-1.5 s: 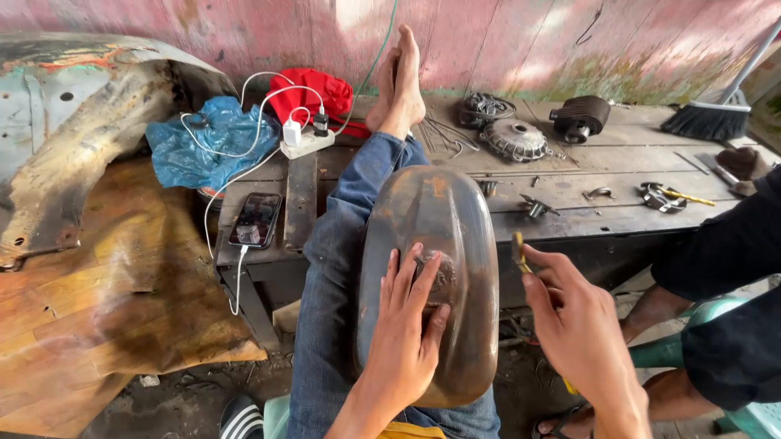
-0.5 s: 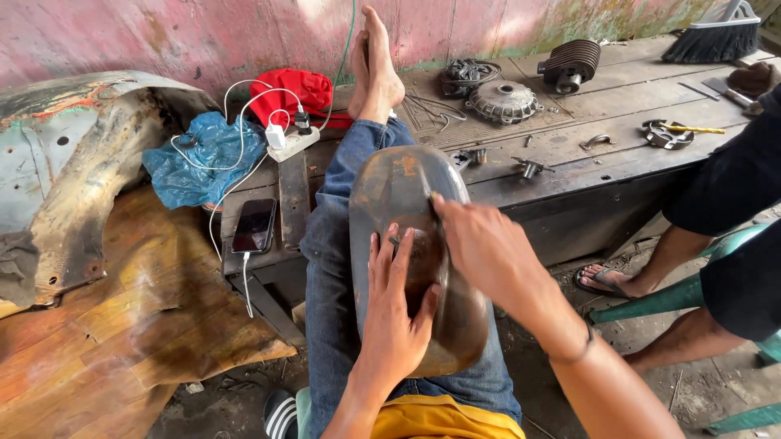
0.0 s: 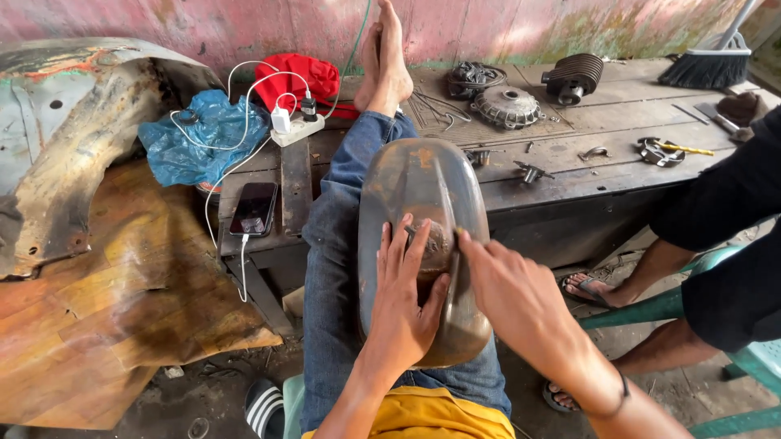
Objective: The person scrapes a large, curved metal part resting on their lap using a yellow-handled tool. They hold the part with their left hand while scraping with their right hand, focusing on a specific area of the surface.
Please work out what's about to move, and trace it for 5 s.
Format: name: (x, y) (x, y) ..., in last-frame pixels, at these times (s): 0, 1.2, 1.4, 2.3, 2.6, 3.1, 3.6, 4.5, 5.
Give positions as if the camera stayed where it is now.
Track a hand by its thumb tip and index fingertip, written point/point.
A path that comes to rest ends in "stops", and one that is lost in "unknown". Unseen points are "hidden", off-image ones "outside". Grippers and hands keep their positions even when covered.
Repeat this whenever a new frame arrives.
curved rusty metal fender: (423, 246) (418, 250) (422, 254) (421, 250) (426, 250) (420, 259) (421, 263) (428, 263) (428, 259)
yellow-handled wire brush: (466, 244) (461, 221) (451, 194) (468, 254) (450, 180) (477, 267) (480, 263) (477, 268) (475, 260)
left hand: (443, 275)/(427, 222) (444, 282)/(428, 229) (441, 281)/(426, 228) (441, 279)/(428, 228) (445, 284)/(430, 230) (443, 286)/(433, 229) (443, 284)/(430, 229) (443, 285)/(429, 229) (496, 348)/(438, 263)
right hand: (479, 269)/(463, 235) (471, 227)/(457, 214) (456, 198)/(448, 177) (476, 277)/(468, 247) (451, 185)/(445, 178) (480, 297)/(473, 262) (482, 277)/(473, 249) (477, 283)/(470, 255) (479, 284)/(469, 254)

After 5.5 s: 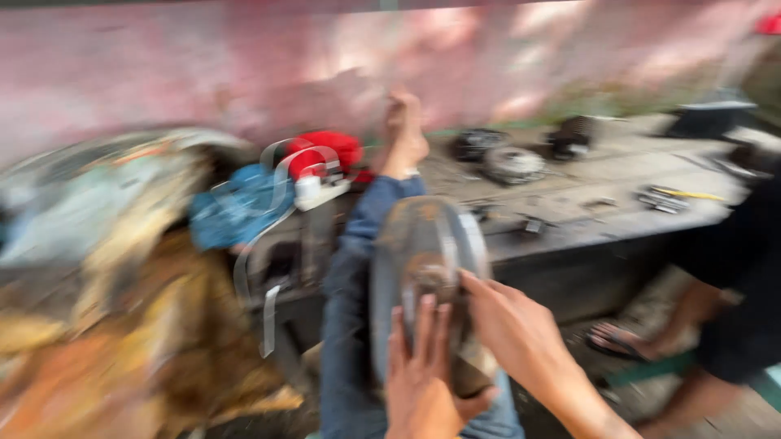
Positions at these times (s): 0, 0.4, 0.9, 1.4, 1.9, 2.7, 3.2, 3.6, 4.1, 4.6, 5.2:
yellow-handled wire brush: (467, 283) (470, 299) (471, 252) (486, 247) (468, 260) (459, 252) (458, 236) (448, 231) (456, 254) (467, 262) (441, 222)
right hand: (474, 311)/(455, 275) (485, 324)/(470, 288) (475, 257)/(462, 237) (486, 249)/(479, 232) (471, 268)/(463, 253) (467, 259)/(452, 244) (454, 240)/(448, 223) (451, 242)/(444, 225) (454, 259)/(446, 240) (464, 263)/(454, 250) (448, 238)/(441, 218)

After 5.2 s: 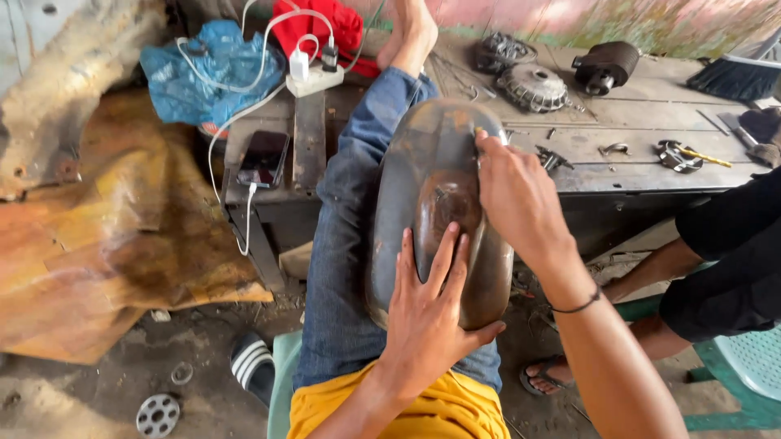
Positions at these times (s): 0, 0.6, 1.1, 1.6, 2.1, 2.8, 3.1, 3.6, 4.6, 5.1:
yellow-handled wire brush: (481, 139) (485, 150) (486, 166) (490, 177) (492, 204) (501, 213) (500, 207) (504, 174) (527, 183) (533, 204)
right hand: (486, 160)/(479, 133) (489, 165)/(480, 142) (496, 175)/(482, 158) (500, 188)/(485, 170) (516, 219)/(489, 202) (510, 212)/(492, 206) (511, 218)/(492, 195) (507, 184)/(498, 160) (517, 174)/(508, 150) (519, 198)/(510, 177)

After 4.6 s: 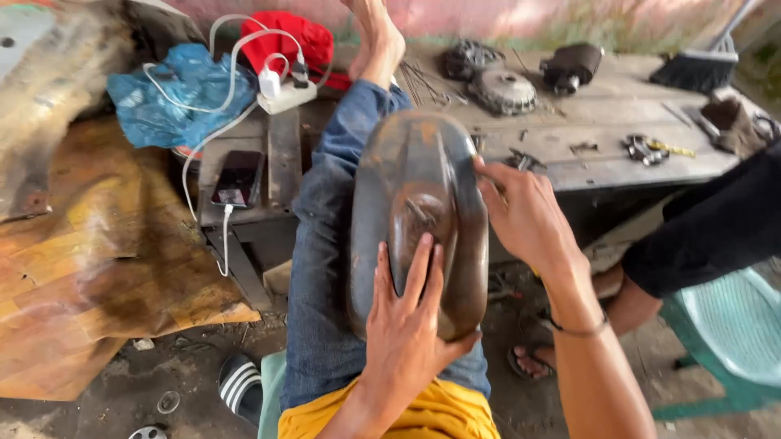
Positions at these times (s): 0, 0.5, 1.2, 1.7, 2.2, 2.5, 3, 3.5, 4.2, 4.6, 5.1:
yellow-handled wire brush: (495, 189) (503, 209) (482, 169) (487, 183) (474, 156) (473, 160) (470, 163) (469, 159) (477, 160) (470, 150) (480, 176)
right hand: (485, 181)/(475, 158) (488, 204)/(480, 184) (474, 168)/(464, 162) (475, 182)/(465, 165) (461, 152)/(451, 140) (458, 157)/(452, 139) (450, 151)/(447, 154) (460, 158)/(444, 144) (469, 163)/(455, 151) (461, 148)/(453, 135) (474, 178)/(463, 161)

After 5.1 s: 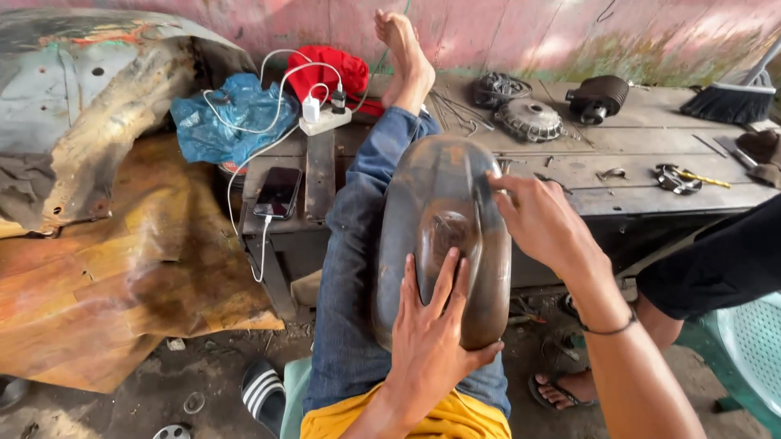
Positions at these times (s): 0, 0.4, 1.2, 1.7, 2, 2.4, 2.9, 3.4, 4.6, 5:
curved rusty metal fender: (443, 241) (445, 240) (446, 241) (451, 241) (455, 240) (456, 239) (458, 241) (457, 243) (453, 238) (476, 223)
yellow-handled wire brush: (504, 194) (507, 195) (496, 159) (523, 219) (529, 232) (514, 211) (497, 180) (487, 199) (613, 246) (600, 266)
left hand: (497, 348)/(467, 260) (499, 346)/(469, 261) (501, 345)/(462, 263) (499, 347)/(465, 263) (499, 346)/(468, 262) (498, 347)/(467, 264) (501, 344)/(467, 267) (500, 347)/(470, 265) (502, 346)/(456, 262) (494, 310)/(487, 261)
right hand: (498, 196)/(488, 180) (504, 200)/(492, 183) (489, 157)/(479, 149) (515, 215)/(503, 194) (518, 219)/(506, 200) (514, 212)/(498, 200) (500, 183)/(490, 163) (491, 201)/(477, 206) (605, 241)/(610, 212) (599, 260)/(601, 244)

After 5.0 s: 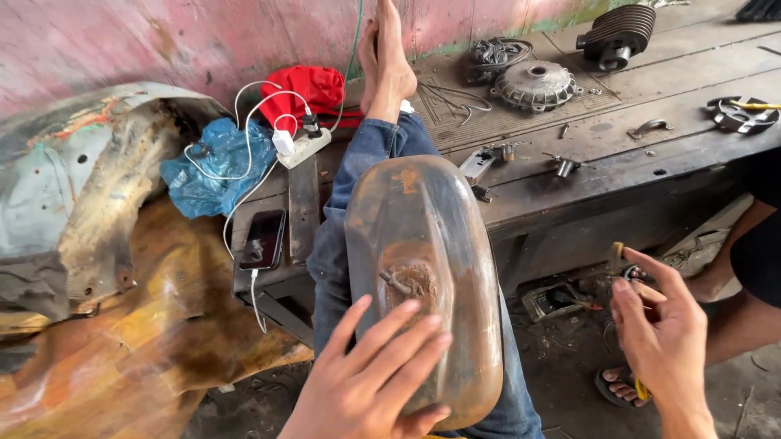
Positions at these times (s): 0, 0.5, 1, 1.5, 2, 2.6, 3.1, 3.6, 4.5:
curved rusty metal fender: (423, 288) (439, 302) (422, 295) (442, 300) (434, 298) (435, 296) (416, 310) (410, 310) (391, 314)
yellow-handled wire brush: (625, 287) (603, 308) (586, 308) (531, 292) (519, 344) (503, 344) (493, 380) (584, 323) (557, 284)
left hand: (452, 411)/(445, 336) (493, 353)/(477, 263) (414, 158)/(417, 150) (390, 170)/(408, 164) (409, 272)/(382, 311) (403, 250)/(386, 295) (412, 259)/(373, 282) (414, 279)/(393, 300) (426, 289)/(407, 301)
right hand: (620, 282)/(623, 256) (599, 301)/(591, 273) (579, 304)/(577, 283) (529, 305)/(512, 275) (503, 347)/(512, 351) (490, 347)/(504, 359) (498, 394)/(500, 401) (570, 323)/(567, 304) (533, 274)/(536, 274)

